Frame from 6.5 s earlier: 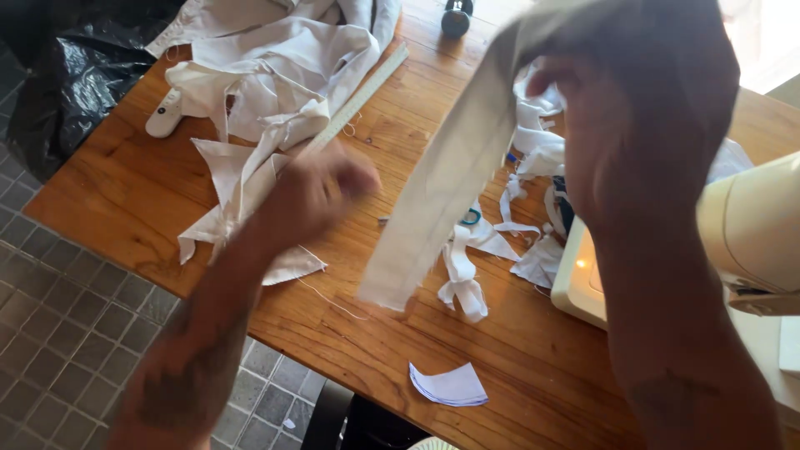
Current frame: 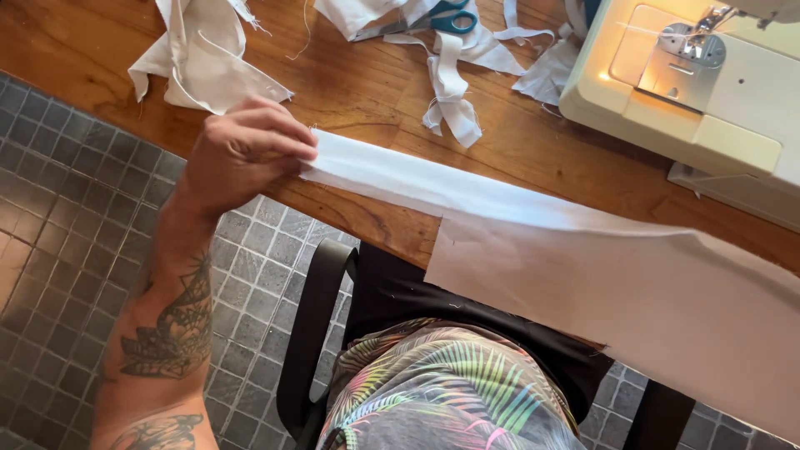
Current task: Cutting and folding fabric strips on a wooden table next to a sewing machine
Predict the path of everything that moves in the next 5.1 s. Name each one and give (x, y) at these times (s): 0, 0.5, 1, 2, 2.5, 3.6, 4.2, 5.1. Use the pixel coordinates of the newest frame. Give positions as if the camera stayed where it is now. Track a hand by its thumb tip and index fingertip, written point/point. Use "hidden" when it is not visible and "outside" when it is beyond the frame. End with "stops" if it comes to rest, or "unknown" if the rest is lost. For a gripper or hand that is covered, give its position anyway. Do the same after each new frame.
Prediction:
wide white fabric panel with a narrow band: (600, 269) (613, 288) (578, 280) (409, 211) (413, 194) (280, 109) (280, 109) (291, 84)
long white fabric strip with a pointed end: hidden hidden hidden outside outside (282, 74) (197, 99) (189, 100)
left hand: (315, 160)/(315, 157) (312, 164)/(313, 160) (314, 170)/(316, 161) (325, 166)/(311, 121) (282, 92)/(260, 70) (249, 56)/(247, 66) (296, 136)/(301, 102) (290, 150)/(282, 144)

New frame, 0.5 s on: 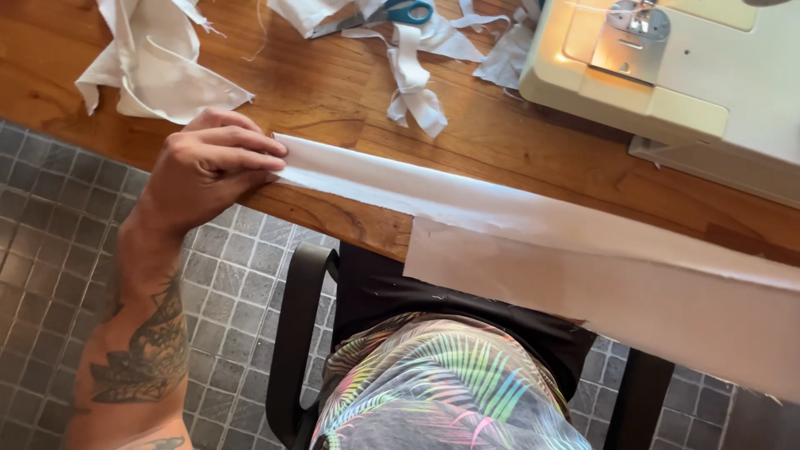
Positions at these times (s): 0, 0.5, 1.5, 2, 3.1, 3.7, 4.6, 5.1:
wide white fabric panel with a narrow band: (581, 262) (547, 256) (376, 203) (382, 186) (227, 106) (227, 106) (241, 81) (202, 73)
long white fabric strip with a pointed end: hidden hidden outside outside (245, 78) (159, 110) (150, 112) (142, 112)
left hand: (282, 168)/(283, 163) (285, 173)/(285, 164) (296, 168)/(277, 123) (245, 96)/(220, 75) (206, 61)/(205, 71) (264, 141)/(266, 105) (258, 155)/(249, 149) (233, 151)/(230, 153)

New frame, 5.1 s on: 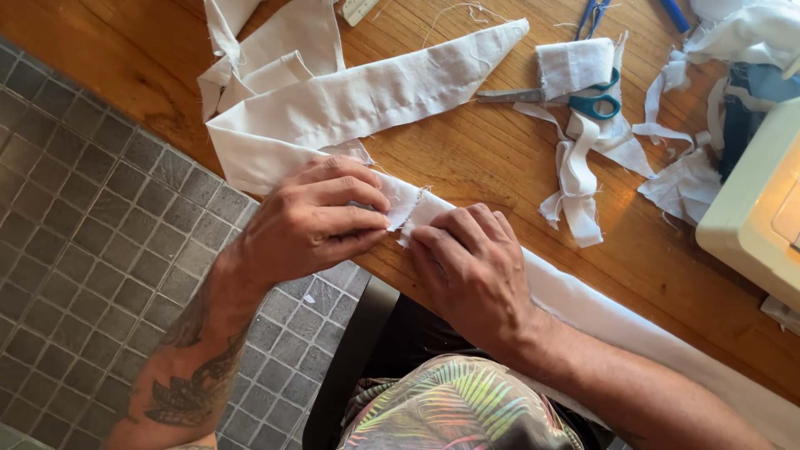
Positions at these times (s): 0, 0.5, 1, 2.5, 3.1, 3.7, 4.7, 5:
wide white fabric panel with a narrow band: (600, 331) (581, 317) (582, 317) (599, 321) (602, 324) (671, 370) (742, 437) (731, 416)
left hand: (393, 228)/(385, 227) (394, 226)/(385, 227) (395, 228)/(385, 228) (393, 249)/(394, 239) (393, 240)/(396, 231) (414, 257)/(414, 247) (431, 247)/(434, 230) (432, 245)/(434, 231)
right hand: (408, 237)/(414, 239) (409, 243)/(417, 238) (416, 252)/(419, 249) (417, 265)/(415, 254) (417, 268)/(413, 251) (493, 290)/(494, 261) (595, 309)/(597, 313) (582, 325)/(573, 318)

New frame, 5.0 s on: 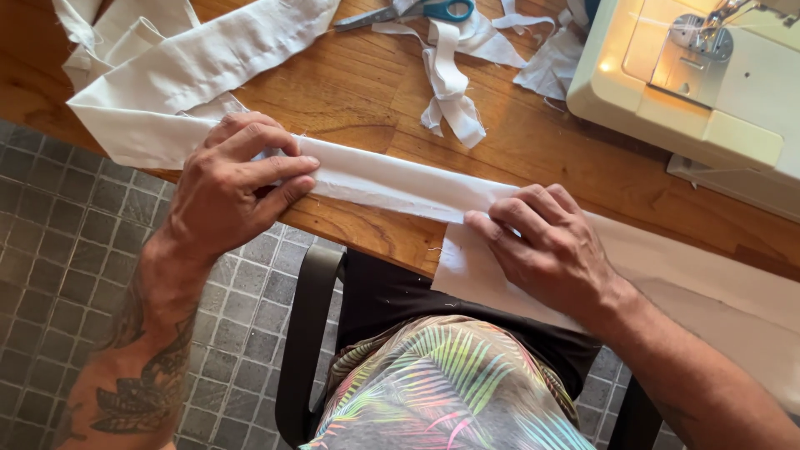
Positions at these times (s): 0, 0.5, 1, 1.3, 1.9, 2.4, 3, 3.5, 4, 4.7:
wide white fabric panel with a narrow band: (631, 269) (615, 269) (611, 276) (611, 276) (611, 276) (611, 276) (611, 276) (611, 276) (677, 293) (643, 298)
long white fabric strip with a pointed end: (128, 95) (171, 97) stops
left hand: (317, 176)/(316, 162) (336, 180)/(316, 164) (370, 194)/(382, 168) (450, 260)/(439, 177) (459, 256)/(430, 172) (466, 223)/(428, 165) (623, 340)/(653, 255) (633, 319)/(660, 256) (686, 280)/(684, 263) (671, 288)/(708, 267)
right hand: (481, 221)/(468, 215) (481, 239)/(469, 216) (451, 253)/(464, 213) (437, 274)/(466, 209) (558, 319)/(620, 250) (699, 283)/(729, 262) (770, 282)/(759, 283) outside outside outside

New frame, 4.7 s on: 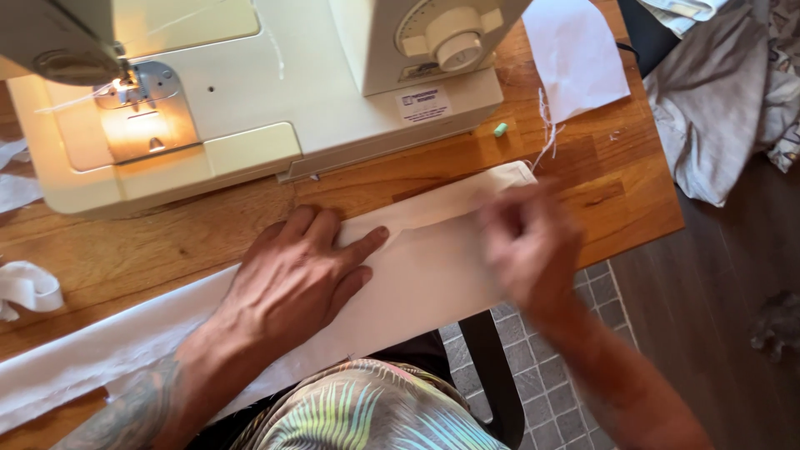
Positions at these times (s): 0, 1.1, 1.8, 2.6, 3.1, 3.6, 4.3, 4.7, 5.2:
wide white fabric panel with a narrow band: (369, 288) (349, 310) (303, 325) (196, 371) (167, 358) (127, 378) (209, 381) (198, 368) (199, 360)
blue thread snips: hidden hidden outside outside outside outside (111, 348) outside outside
left hand: (367, 274)/(384, 233) (370, 249)/(371, 237) (362, 237)/(364, 230) (261, 290)/(251, 298) (281, 276)/(281, 284) (21, 382)/(39, 379) (154, 443)/(167, 440) (131, 441)/(145, 433) outside
right hand: (472, 205)/(501, 206) (376, 236)/(395, 230) (415, 226)/(407, 216) outside outside (53, 391)/(42, 361) (165, 342)/(192, 339) (58, 349)/(93, 326) outside

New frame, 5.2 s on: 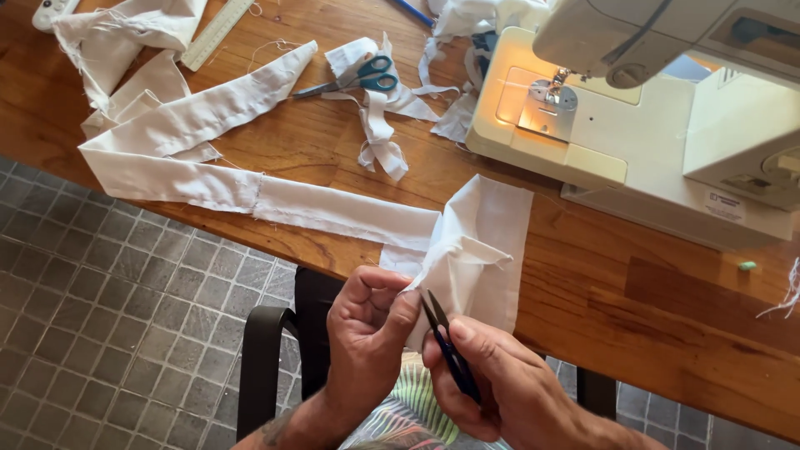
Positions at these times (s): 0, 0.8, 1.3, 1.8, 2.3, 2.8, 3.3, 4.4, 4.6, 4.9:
wide white fabric panel with a narrow band: (462, 256) (468, 260) (469, 260) (459, 251) (455, 249) (458, 257) (460, 257) (436, 252) stops
blue thread snips: (448, 344) (459, 345) (454, 344) (501, 301) (485, 280) (484, 298) (493, 292) (465, 291) (467, 292) (467, 333)
left hand: (413, 293)/(407, 292) (414, 302)/(407, 302) (416, 307)/(407, 306) (407, 302)/(400, 299) (421, 299)/(419, 300) (436, 299)/(428, 303) (441, 315)/(432, 316) (429, 303)/(425, 300) (425, 304)/(423, 305) (399, 288)/(404, 289)
right hand: (460, 321)/(428, 361) (454, 320)/(436, 366) (451, 318)/(437, 364) (456, 305)/(471, 315) (447, 284)/(454, 288) (449, 302)/(463, 311) (457, 302)/(462, 297) (442, 299)/(457, 308) (448, 301)/(464, 298) (467, 342)/(471, 301)

